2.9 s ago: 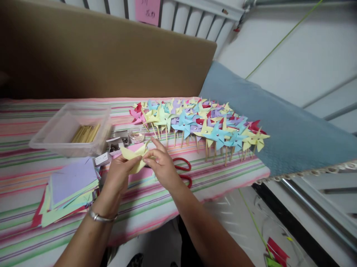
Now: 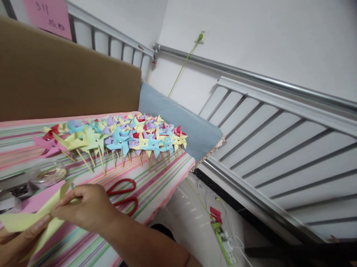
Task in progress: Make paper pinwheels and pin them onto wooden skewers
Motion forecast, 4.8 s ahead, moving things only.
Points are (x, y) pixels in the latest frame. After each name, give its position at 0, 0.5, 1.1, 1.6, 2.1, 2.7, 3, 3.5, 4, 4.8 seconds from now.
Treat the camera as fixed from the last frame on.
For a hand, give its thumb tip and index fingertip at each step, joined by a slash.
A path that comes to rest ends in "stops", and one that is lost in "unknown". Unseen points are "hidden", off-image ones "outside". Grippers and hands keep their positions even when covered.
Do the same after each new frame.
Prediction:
yellow paper pinwheel: hidden (42, 218) (45, 218) (22, 229) hidden hidden hidden hidden hidden (71, 213)
wooden skewer: hidden hidden hidden hidden hidden hidden hidden hidden outside (72, 223)

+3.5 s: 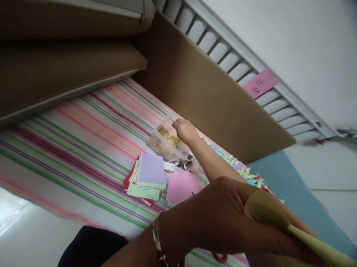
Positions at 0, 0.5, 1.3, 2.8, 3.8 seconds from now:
yellow paper pinwheel: (290, 228) (277, 234) (242, 223) (238, 215) (238, 216)
wooden skewer: hidden (220, 175) (240, 230) stops
left hand: (333, 258)/(339, 251) (274, 233)/(270, 228) (242, 220)/(237, 217) (235, 209)/(244, 213) (237, 209)/(241, 213)
right hand: (175, 127)/(171, 128) (233, 189)/(232, 183) (242, 217)/(239, 212) (234, 214)/(234, 207) (236, 215)/(235, 208)

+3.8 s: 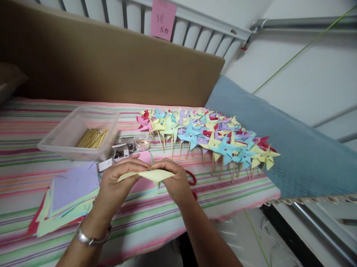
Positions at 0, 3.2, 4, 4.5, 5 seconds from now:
yellow paper pinwheel: (152, 176) (138, 164) (155, 159) (208, 140) (203, 139)
wooden skewer: (159, 185) hidden hidden (203, 158) (199, 157)
left hand: (145, 172)/(148, 173) (139, 161)/(133, 156) (147, 162)/(140, 149) (145, 159)/(141, 152) (146, 161)/(142, 154)
right hand: (157, 174)/(150, 170) (156, 175)/(151, 171) (170, 180)/(169, 183) (199, 167)/(198, 165) (197, 163)/(195, 161)

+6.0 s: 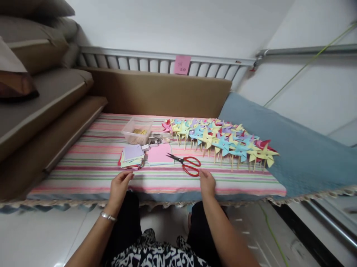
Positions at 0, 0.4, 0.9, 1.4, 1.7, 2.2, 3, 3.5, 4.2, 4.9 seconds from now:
red-handled scissors: (185, 162) (185, 162) (185, 162) (185, 162) (185, 162) (185, 162) (185, 162) (181, 162) (192, 226) (189, 233)
purple paper square: (133, 152) (133, 152) (133, 152) (133, 152) (133, 153) (132, 152) (154, 169) (150, 175) (151, 173) (155, 176)
left hand: (133, 174)/(133, 173) (124, 181)/(125, 179) (112, 184)/(114, 183) (101, 185)/(104, 184) (107, 183)/(109, 183) (118, 181)/(119, 182) (155, 171)/(154, 164) (149, 176)/(151, 169) (148, 175)/(149, 168) (152, 180)/(154, 171)
right hand: (200, 170)/(198, 169) (166, 171)/(163, 171) (132, 161)/(131, 155) (133, 160)/(133, 155) (133, 159)/(133, 156) (132, 156)/(132, 156) (177, 173)/(172, 168) (189, 169)/(185, 161) (181, 233)/(178, 215) (179, 238)/(179, 237)

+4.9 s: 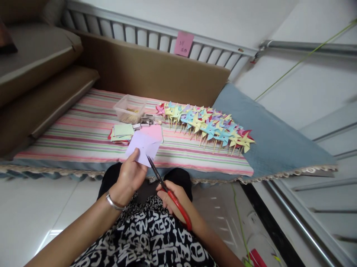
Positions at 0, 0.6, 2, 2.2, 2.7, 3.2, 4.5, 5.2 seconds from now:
red-handled scissors: (167, 191) (166, 190) (167, 192) (178, 184) (175, 154) (172, 171) (169, 189) (168, 188)
purple paper square: (143, 148) (144, 149) (135, 145) (139, 147) (153, 152) (147, 150) stops
left hand: (139, 148)/(142, 142) (140, 150)/(142, 144) (134, 146)/(133, 140) (137, 148)/(138, 143) (149, 154)/(151, 151) (149, 154)/(148, 151) (148, 154)/(146, 152) (146, 155)/(145, 153)
right hand: (157, 191)/(157, 192) (155, 191)/(156, 192) (163, 196)/(157, 190) (169, 184)/(168, 175) (164, 158)/(169, 150) (162, 174)/(164, 165) (158, 190)/(159, 190) (158, 190)/(158, 190)

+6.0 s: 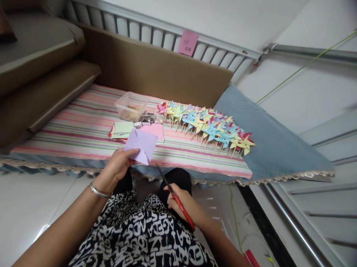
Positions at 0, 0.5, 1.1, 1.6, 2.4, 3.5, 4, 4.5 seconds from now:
red-handled scissors: (173, 194) (180, 155) (178, 159) (178, 160) (175, 192) (175, 192) (175, 192) (189, 192)
purple paper square: (141, 145) (155, 163) (155, 153) (154, 152) (147, 150) (150, 153) (150, 153) (144, 153)
left hand: (142, 150)/(141, 148) (153, 165)/(153, 163) (158, 159)/(157, 153) (157, 157)/(156, 152) (151, 154)/(149, 149) (153, 157)/(152, 152) (153, 158)/(152, 153) (145, 157)/(144, 154)
right hand: (170, 199)/(164, 190) (170, 162)/(171, 152) (167, 161)/(172, 153) (167, 163)/(171, 155) (165, 196)/(165, 193) (165, 195)/(165, 193) (165, 194)/(166, 197) (184, 194)/(178, 187)

